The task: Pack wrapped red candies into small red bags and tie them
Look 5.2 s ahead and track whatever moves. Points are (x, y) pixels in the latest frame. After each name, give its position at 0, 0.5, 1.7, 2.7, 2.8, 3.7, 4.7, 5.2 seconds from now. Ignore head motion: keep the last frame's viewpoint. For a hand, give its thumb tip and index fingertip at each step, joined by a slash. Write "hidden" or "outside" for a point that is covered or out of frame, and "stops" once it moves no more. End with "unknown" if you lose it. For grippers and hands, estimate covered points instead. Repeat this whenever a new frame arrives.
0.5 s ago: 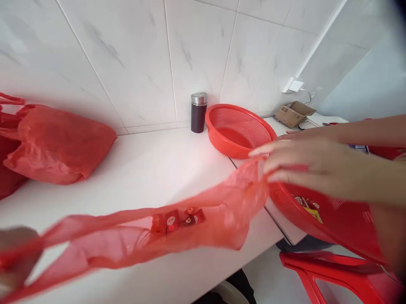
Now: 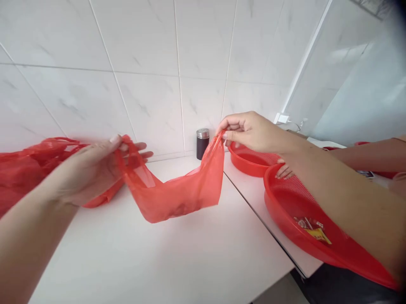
small red plastic bag: (178, 193) (170, 201) (184, 189) (189, 188) (191, 189) (187, 193) (193, 191) (193, 191)
left hand: (123, 135)/(140, 144) (177, 151)/(179, 164) (161, 179)/(166, 186) (178, 176)/(180, 181) (184, 180)/(184, 183) (175, 181)/(183, 181) (180, 186)/(184, 186) (180, 185)/(184, 186)
right hand: (221, 139)/(216, 143) (173, 151)/(166, 143) (199, 166)/(201, 172) (193, 176)/(194, 185) (193, 174)/(193, 187) (192, 168)/(193, 176) (192, 177)/(198, 183) (195, 179)/(199, 183)

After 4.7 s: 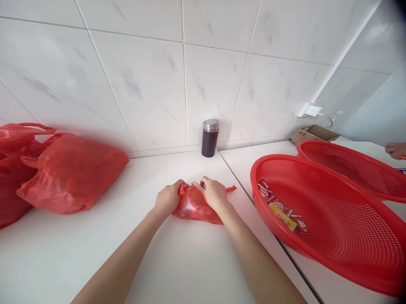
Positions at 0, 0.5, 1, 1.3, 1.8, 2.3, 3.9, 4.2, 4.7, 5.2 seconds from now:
small red plastic bag: (195, 205) (195, 205) (196, 202) (196, 202) (194, 203) (181, 210) hidden hidden hidden hidden
red bag stuffed with bags: (75, 173) (75, 173) (75, 173) (75, 173) (75, 173) (75, 173) hidden (144, 167) (147, 163) hidden
left hand: (180, 193)/(185, 192) (179, 190)/(185, 192) (175, 189)/(181, 188) (176, 190)/(180, 189) (174, 185)/(175, 189) (158, 182)/(155, 184) unknown
right hand: (194, 182)/(201, 189) (198, 184)/(203, 189) (197, 191)/(201, 191) (198, 192)/(200, 190) (194, 191)/(200, 191) (188, 195)/(196, 200) (196, 191)/(200, 199) (195, 189)/(197, 195) (145, 174)/(144, 158) (194, 169)/(188, 171)

